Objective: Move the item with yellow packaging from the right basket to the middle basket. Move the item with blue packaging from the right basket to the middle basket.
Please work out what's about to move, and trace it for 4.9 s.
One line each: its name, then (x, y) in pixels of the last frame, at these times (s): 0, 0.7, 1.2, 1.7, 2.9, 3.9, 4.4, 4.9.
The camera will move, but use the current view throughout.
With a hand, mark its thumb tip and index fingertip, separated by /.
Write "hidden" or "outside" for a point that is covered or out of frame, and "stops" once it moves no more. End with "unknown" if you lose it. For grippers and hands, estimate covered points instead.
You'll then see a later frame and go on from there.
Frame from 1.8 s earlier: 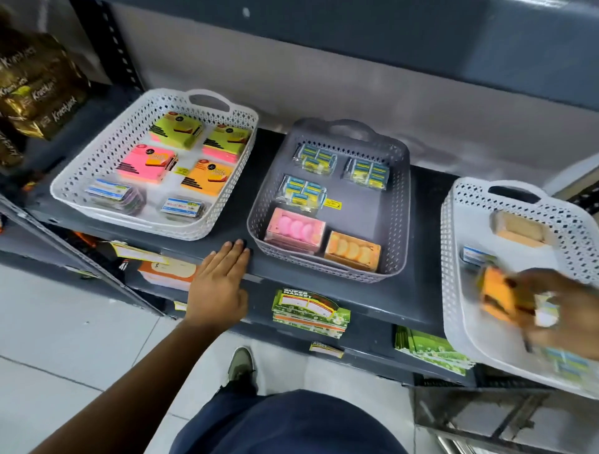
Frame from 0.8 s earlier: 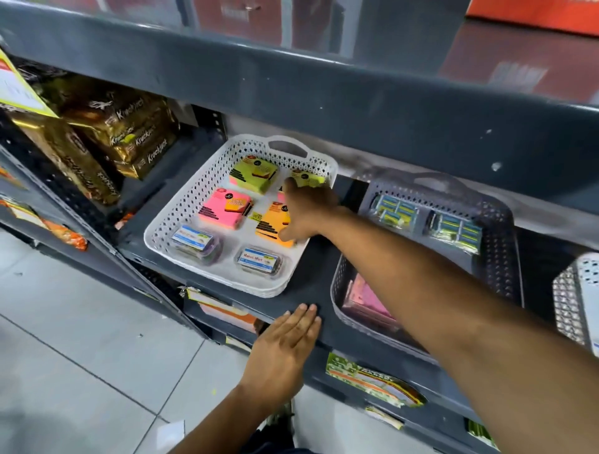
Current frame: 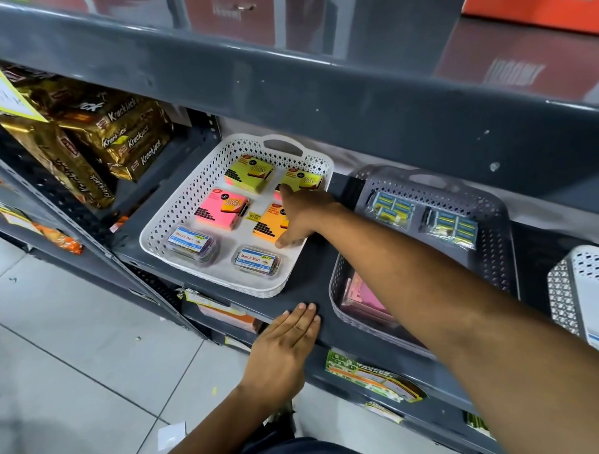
blue and yellow eraser pack: outside outside outside outside (455, 270) (461, 278) stops
blue and yellow eraser pack: outside outside outside outside outside outside outside (524, 268)
left hand: (293, 351)/(316, 320) (302, 342)/(299, 311) (304, 340)/(298, 314) (312, 341)/(312, 317) (308, 350)/(318, 322) (310, 340)/(316, 318) (311, 344)/(319, 320) (310, 345)/(319, 323)
right hand: (278, 244)/(287, 193) outside outside outside (456, 290)/(454, 260) outside outside (500, 292)/(495, 240)

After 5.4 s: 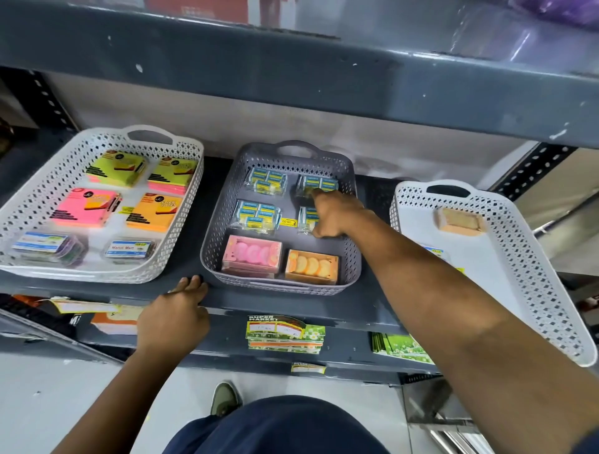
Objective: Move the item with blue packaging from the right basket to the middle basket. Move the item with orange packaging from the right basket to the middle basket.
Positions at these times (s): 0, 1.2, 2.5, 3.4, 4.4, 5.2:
clear pin box with blue label: (434, 252) (426, 255) (129, 213) (124, 241) stops
orange box with round biscuit shapes: (460, 222) (460, 222) (460, 222) (460, 222) (460, 222) (447, 227)
left hand: (197, 316)/(206, 293) (196, 315)/(207, 291) (191, 331)/(202, 290) (188, 331)/(203, 289) (193, 331)/(203, 291) (198, 330)/(201, 292)
right hand: (317, 233)/(315, 204) (438, 276)/(427, 242) (142, 235)/(140, 203) (145, 224)/(133, 229) (408, 172)/(404, 168) (444, 240)/(449, 224)

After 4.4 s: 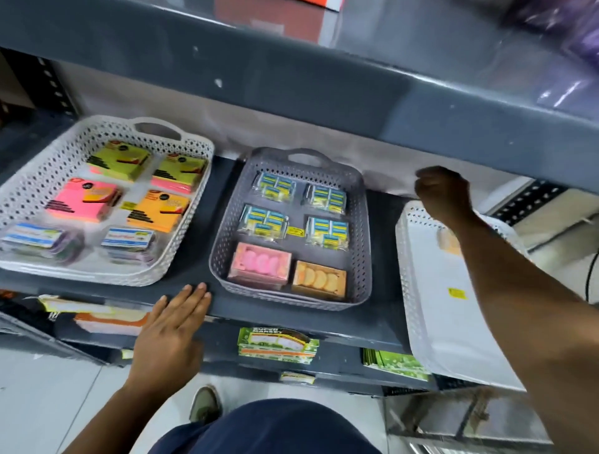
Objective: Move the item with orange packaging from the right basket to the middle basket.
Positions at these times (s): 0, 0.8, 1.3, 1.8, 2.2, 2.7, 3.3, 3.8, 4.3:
orange box with round biscuit shapes: (449, 242) (447, 247) (370, 212) (314, 273) (315, 273) (314, 272) (313, 273) (323, 275) (323, 275)
right hand: (421, 192)/(416, 188) (446, 261)/(452, 246) (378, 243)/(377, 207) (316, 294)/(311, 264) (320, 297)/(323, 275) (324, 293)/(329, 274) (322, 295)/(326, 273) (333, 252)/(326, 223) (327, 251)/(326, 223)

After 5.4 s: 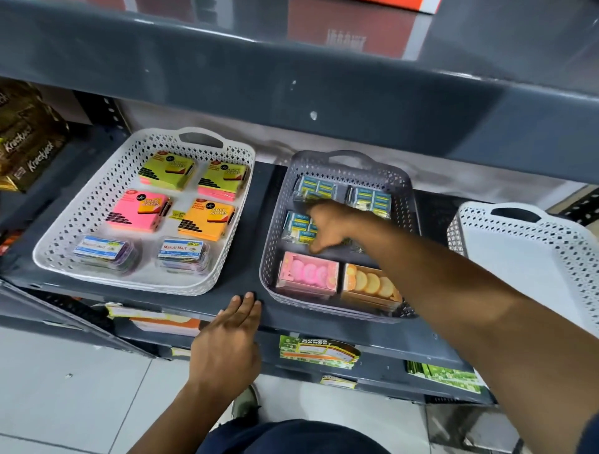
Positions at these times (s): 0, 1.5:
right hand: (310, 251)/(317, 229) (211, 246)/(232, 222)

